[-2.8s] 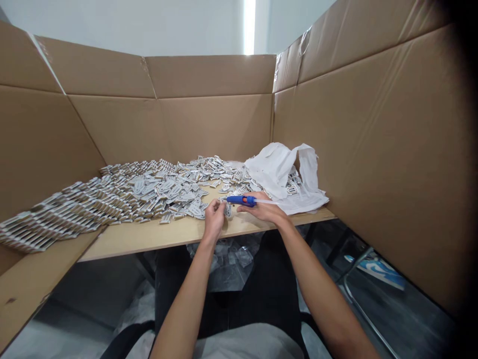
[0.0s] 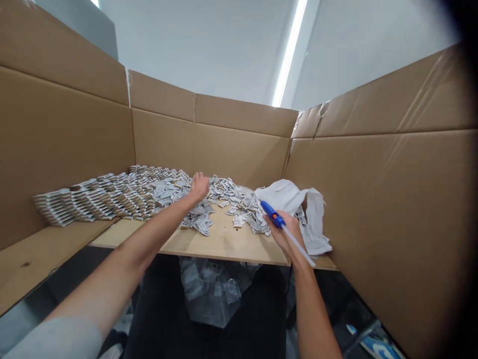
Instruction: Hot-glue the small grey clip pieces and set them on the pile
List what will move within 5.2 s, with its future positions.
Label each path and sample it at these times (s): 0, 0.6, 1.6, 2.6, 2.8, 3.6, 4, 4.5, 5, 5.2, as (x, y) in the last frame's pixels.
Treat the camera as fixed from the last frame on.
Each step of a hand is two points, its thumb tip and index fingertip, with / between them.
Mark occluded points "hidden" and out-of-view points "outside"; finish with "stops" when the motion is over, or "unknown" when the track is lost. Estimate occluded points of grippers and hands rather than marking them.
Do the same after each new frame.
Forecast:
blue hot glue gun: (272, 213) (252, 232) (261, 230) (247, 223) (244, 224) (248, 225) (251, 220) (249, 221) (244, 228) (244, 228)
small grey clip piece: hidden (233, 211) (228, 215) (234, 229) (234, 229) (223, 223) (224, 223) (225, 224) stops
left hand: (209, 189)/(208, 188) (232, 216)/(233, 215) (232, 218)/(230, 220) (241, 234)/(236, 226) (241, 233)/(238, 227) (229, 223)/(225, 225) (233, 227)/(228, 225) stops
right hand: (264, 217)/(270, 224) (251, 246)/(252, 238) (258, 241)/(257, 240) (242, 229)/(244, 231) (243, 233)/(242, 233) (242, 232)/(247, 237) (247, 221)/(247, 233) (245, 223)/(247, 235) (239, 232)/(245, 240) (238, 232)/(244, 241)

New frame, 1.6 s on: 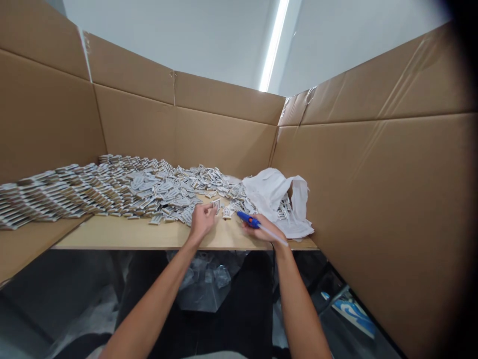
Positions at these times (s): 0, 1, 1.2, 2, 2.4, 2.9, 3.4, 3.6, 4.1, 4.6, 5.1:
blue hot glue gun: (249, 219) (234, 213) (231, 214) (236, 216) (239, 210) (236, 211) (232, 218) (231, 218) (230, 219) (225, 222) (239, 208)
small grey clip piece: (215, 206) (221, 220) (221, 220) (209, 215) (211, 215) (212, 216) (212, 219) (212, 219) (212, 219) (211, 219) (217, 219)
left hand: (219, 209)/(217, 211) (229, 224)/(224, 217) (229, 223)/(226, 218) (216, 214)/(212, 217) (220, 218)/(215, 216) (221, 219)/(216, 216) (221, 221)/(216, 217) (221, 221)/(216, 217) (221, 221)/(215, 216) (221, 221)/(215, 217) (222, 220)/(219, 222)
right hand: (246, 230)/(245, 230) (229, 220)/(231, 221) (231, 223)/(230, 223) (230, 222)/(235, 227) (234, 211)/(234, 223) (233, 213)/(234, 225) (227, 222)/(232, 230) (226, 223)/(232, 231) (225, 223)/(232, 234) (220, 227)/(225, 230) (229, 215)/(233, 215)

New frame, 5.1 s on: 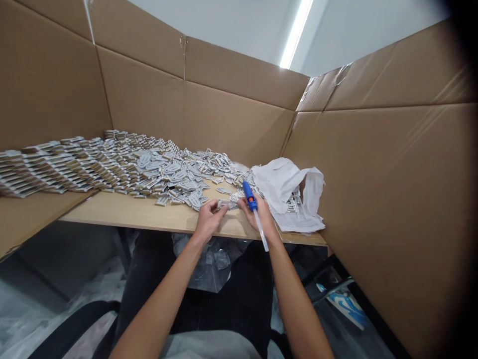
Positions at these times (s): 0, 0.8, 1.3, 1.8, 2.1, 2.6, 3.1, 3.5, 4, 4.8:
blue hot glue gun: (249, 195) (242, 202) (240, 206) (241, 207) (241, 207) (238, 208) (252, 194) (273, 190) (276, 190) (237, 203)
small grey clip piece: (226, 204) (224, 206) (223, 208) (223, 210) (222, 210) (222, 209) (220, 208) (182, 156) (199, 158) hidden
left hand: (231, 206)/(227, 208) (224, 201)/(221, 206) (223, 203)/(219, 210) (222, 203)/(220, 211) (223, 203)/(220, 211) (223, 204)/(221, 210) (220, 204)/(218, 214) (187, 165)/(186, 164) (198, 164)/(197, 163) (224, 184)/(222, 185)
right hand: (239, 202)/(242, 202) (236, 210)/(236, 211) (238, 214)/(239, 219) (237, 214)/(241, 219) (237, 214)/(243, 219) (234, 214)/(238, 219) (243, 199)/(248, 204) (264, 193)/(271, 205) (267, 191)/(271, 200) (233, 214)/(237, 209)

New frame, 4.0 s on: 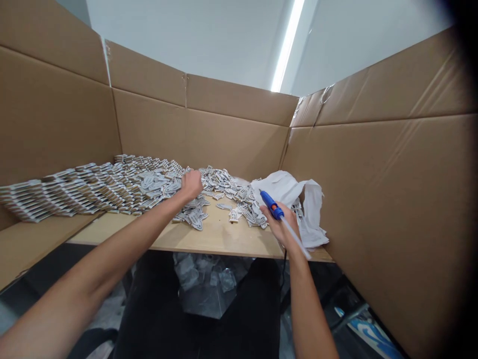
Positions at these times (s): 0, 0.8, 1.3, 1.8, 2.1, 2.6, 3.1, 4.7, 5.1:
blue hot glue gun: (272, 205) (237, 219) (245, 220) (248, 213) (242, 216) (234, 218) (231, 220) hidden (235, 216)
small grey clip piece: hidden (223, 200) (221, 213) (218, 221) (221, 222) (223, 224) (221, 223) (216, 218) (218, 218)
left hand: (198, 182)/(198, 181) (223, 200)/(222, 201) (224, 214)/(222, 214) (228, 224)/(221, 220) (227, 221)/(226, 221) (224, 237)/(231, 224) (229, 228)/(227, 223) (223, 222)/(221, 214) (223, 221)/(216, 221)
right hand: (263, 207)/(268, 216) (233, 231)/(237, 225) (244, 229)/(242, 230) (239, 218)/(239, 216) (234, 220)/(235, 220) (228, 222)/(227, 220) (226, 223)/(227, 222) unknown

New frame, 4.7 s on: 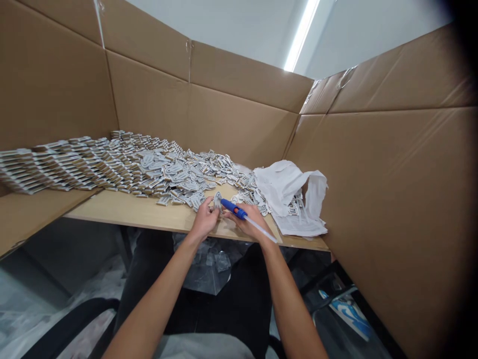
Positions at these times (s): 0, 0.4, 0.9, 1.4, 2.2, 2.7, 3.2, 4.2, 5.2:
blue hot glue gun: hidden (237, 201) (241, 207) (240, 208) (245, 199) (255, 200) (247, 205) stops
small grey clip piece: (217, 201) (219, 202) (221, 212) (220, 210) (218, 207) (182, 153) hidden hidden hidden
small grey clip piece: hidden hidden hidden hidden hidden hidden (229, 195) (221, 196) (212, 193)
left hand: (224, 207)/(222, 198) (224, 205)/(217, 205) (223, 204)/(221, 208) (223, 206)/(221, 207) (219, 204)/(217, 204) (184, 154)/(182, 150) (233, 197)/(229, 197) (216, 205)/(218, 200) (217, 197)/(215, 197)

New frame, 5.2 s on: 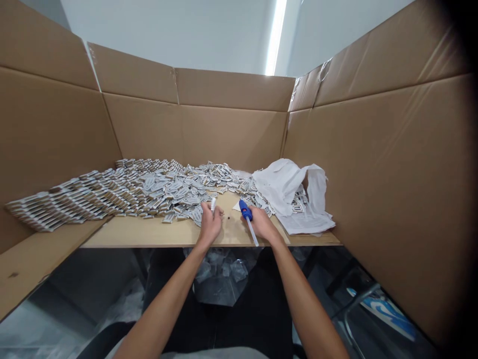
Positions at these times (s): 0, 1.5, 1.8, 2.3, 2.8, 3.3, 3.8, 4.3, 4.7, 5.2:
blue hot glue gun: (246, 210) (246, 210) (242, 214) (245, 213) (249, 211) (250, 201) (247, 202) (243, 204) (241, 205) (242, 210)
small grey clip piece: (213, 204) (218, 205) (218, 207) (214, 209) (222, 210) (226, 212) (225, 213) (225, 214) (224, 214) (219, 212)
small white-backed clip piece: (238, 206) (237, 207) (234, 208) (236, 207) (237, 207) (237, 206) (235, 208) (231, 210) (229, 211) (223, 213)
left hand: (218, 207)/(216, 208) (220, 206)/(219, 209) (223, 207)/(221, 210) (226, 210)/(220, 207) (231, 214)/(225, 211) (232, 212)/(232, 212) (232, 212)/(228, 209) (235, 216)/(229, 210) (233, 214)/(230, 214) (231, 213)/(226, 210)
right hand: (245, 219)/(244, 218) (248, 221)/(246, 220) (238, 227)/(241, 222) (249, 224)/(248, 220) (250, 223)/(248, 221) (240, 209)/(242, 207) (238, 209)/(241, 208) (236, 210)/(240, 210) (235, 211)/(240, 211) (238, 214)/(241, 223)

